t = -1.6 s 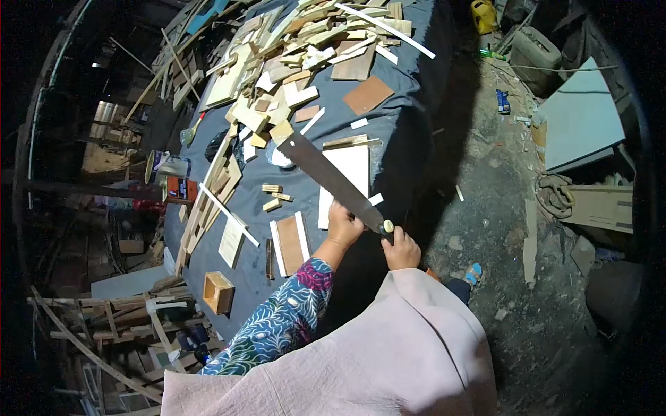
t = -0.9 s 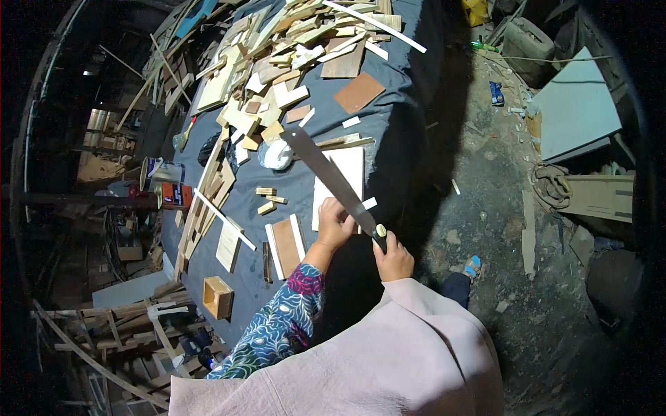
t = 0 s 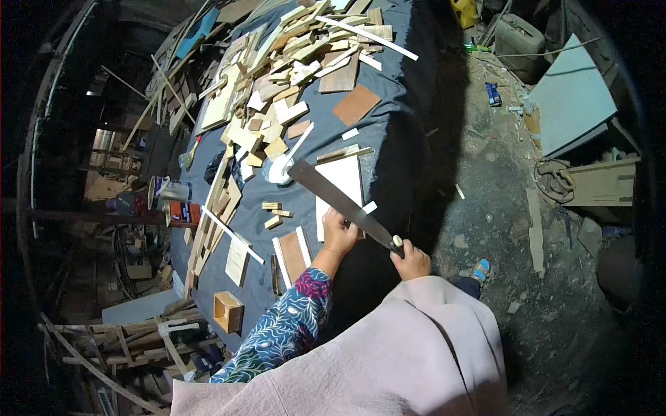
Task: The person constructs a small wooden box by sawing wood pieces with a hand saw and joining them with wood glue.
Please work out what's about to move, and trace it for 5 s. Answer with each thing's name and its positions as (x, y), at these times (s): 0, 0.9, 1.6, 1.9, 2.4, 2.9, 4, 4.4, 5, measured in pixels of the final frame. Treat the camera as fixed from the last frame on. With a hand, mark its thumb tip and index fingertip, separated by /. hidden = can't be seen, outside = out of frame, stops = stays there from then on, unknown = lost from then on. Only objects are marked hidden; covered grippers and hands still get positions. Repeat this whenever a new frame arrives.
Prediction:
hand saw: (347, 207) (356, 214) (345, 203) (341, 199) (349, 207) (330, 195) (341, 201) (328, 193) (386, 198)
right hand: (389, 250)/(402, 245) (397, 256)/(409, 256) (390, 246)/(402, 243) (386, 243)/(398, 239) (392, 248)/(404, 245) (382, 240)/(395, 234) (385, 242)/(398, 237) (381, 237)/(394, 231) (398, 241)/(407, 240)

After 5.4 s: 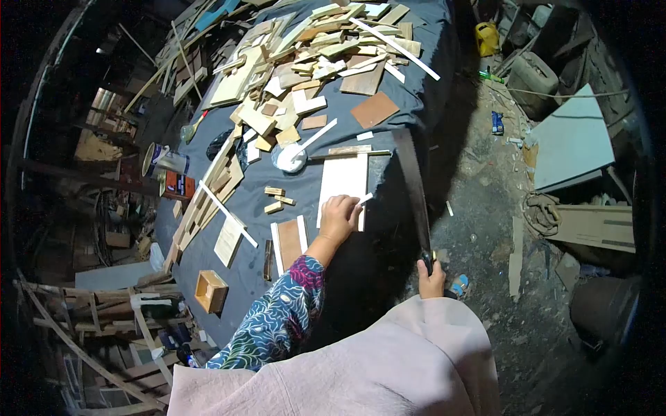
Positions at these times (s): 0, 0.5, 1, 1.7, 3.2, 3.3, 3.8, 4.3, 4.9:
hand saw: (417, 200) (387, 203) (365, 199) (361, 200) (375, 197) (374, 196) (370, 195) (373, 201) (378, 204)
short pale wood strip: (363, 200) (361, 207) stops
right hand: (420, 260)/(426, 260) (396, 263)/(405, 267) (381, 253)/(392, 256) (380, 251)/(394, 254) (383, 255)/(393, 258) (379, 253)/(390, 256) (375, 250)/(387, 255) (376, 253)/(388, 255) (382, 256)/(392, 257)

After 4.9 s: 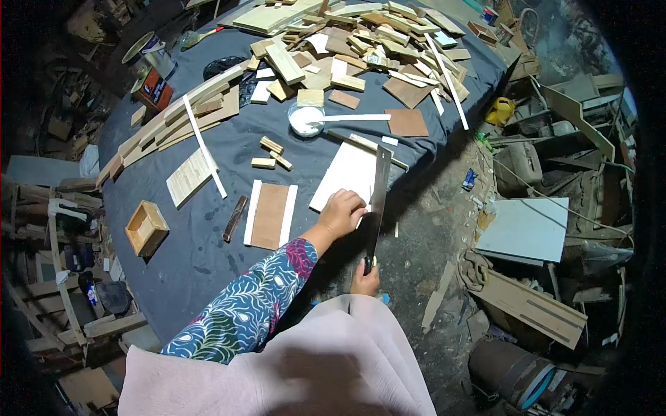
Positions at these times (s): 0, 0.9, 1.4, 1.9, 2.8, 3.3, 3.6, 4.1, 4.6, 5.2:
hand saw: (377, 209) (376, 192) (378, 194) (377, 196) (377, 182) (380, 189) (380, 190) (377, 187) (379, 178) (390, 202)
right hand: (363, 259)/(368, 262) (362, 245)/(369, 248) (364, 245)/(369, 247) (363, 247)/(369, 251) (363, 236)/(371, 237) (363, 241)/(371, 241) (362, 241)/(371, 241) (363, 240)/(372, 242) (364, 233)/(372, 234) (369, 253)/(375, 253)

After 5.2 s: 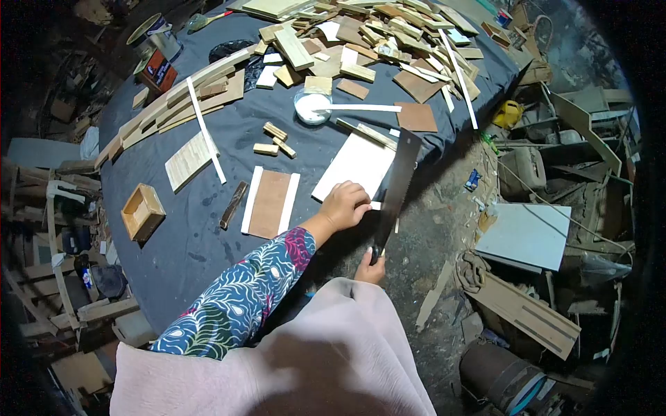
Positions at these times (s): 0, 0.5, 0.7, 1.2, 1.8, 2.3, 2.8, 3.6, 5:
hand saw: (394, 197) (387, 194) (386, 192) (388, 196) (392, 195) (389, 189) (371, 195) (366, 173) (359, 168)
short pale wood strip: (374, 206) (369, 205) (370, 204) (369, 211) (375, 211) (379, 212) (386, 210) (385, 211) (380, 210)
right hand: (370, 249)/(376, 248) (361, 245)/(369, 243) (360, 242)/(368, 242) (358, 242)/(367, 243) (359, 245)/(367, 245) (360, 238)/(369, 239) (356, 243)/(368, 245) (362, 232)/(374, 231) (354, 232)/(371, 229)

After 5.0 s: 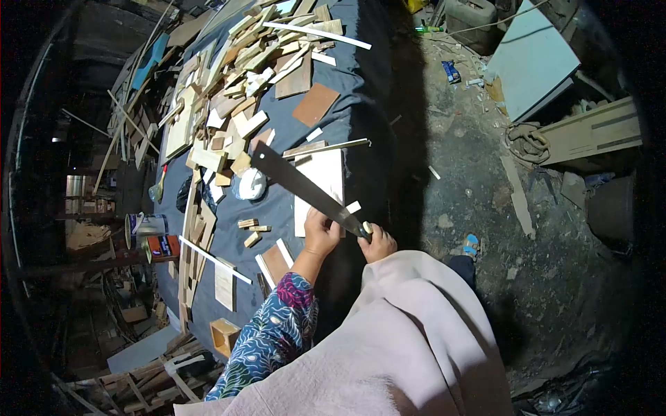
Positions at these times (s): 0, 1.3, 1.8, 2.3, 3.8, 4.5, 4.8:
hand saw: (311, 191) (342, 212) (346, 214) (351, 212) (375, 187) (357, 190) (364, 194)
short pale wood strip: (350, 209) (345, 201) (344, 204) (344, 204) (348, 209) (337, 215) (337, 214)
right hand: (358, 238)/(369, 224) (378, 246)/(389, 238) (387, 253)/(398, 245) (385, 257)/(396, 253) (383, 252)/(394, 245) (359, 252)/(372, 246) (362, 254)/(373, 251)

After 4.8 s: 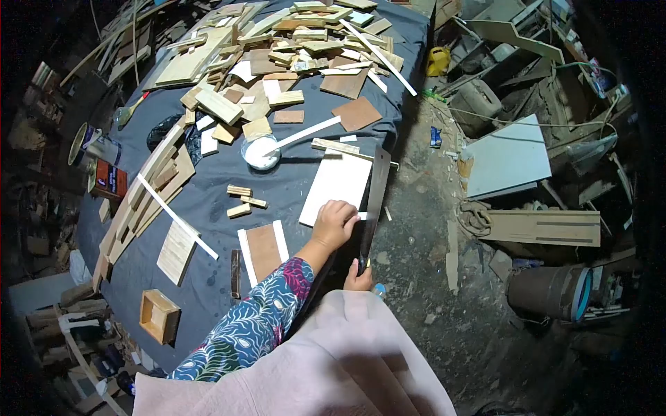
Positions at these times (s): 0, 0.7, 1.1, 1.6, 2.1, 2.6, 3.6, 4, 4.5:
hand saw: (374, 208) (371, 209) (368, 222) (366, 225) (371, 226) (370, 230) (373, 184) (372, 194) (369, 197)
short pale wood strip: (361, 216) (360, 216) (359, 214) (361, 211) (366, 211) (365, 205) stops
left hand: (356, 216)/(353, 214) (356, 216)/(353, 214) (356, 216)/(353, 214) (356, 213)/(354, 210) (362, 211)/(359, 208) (361, 206)/(359, 203) stops
right hand: (356, 260)/(362, 260) (354, 259)/(359, 260) (354, 269)/(361, 272) (353, 273)/(360, 275) (357, 274)/(361, 278) (360, 280)/(367, 282) (363, 238)/(371, 239) (362, 245)/(368, 246) (361, 248)/(369, 248)

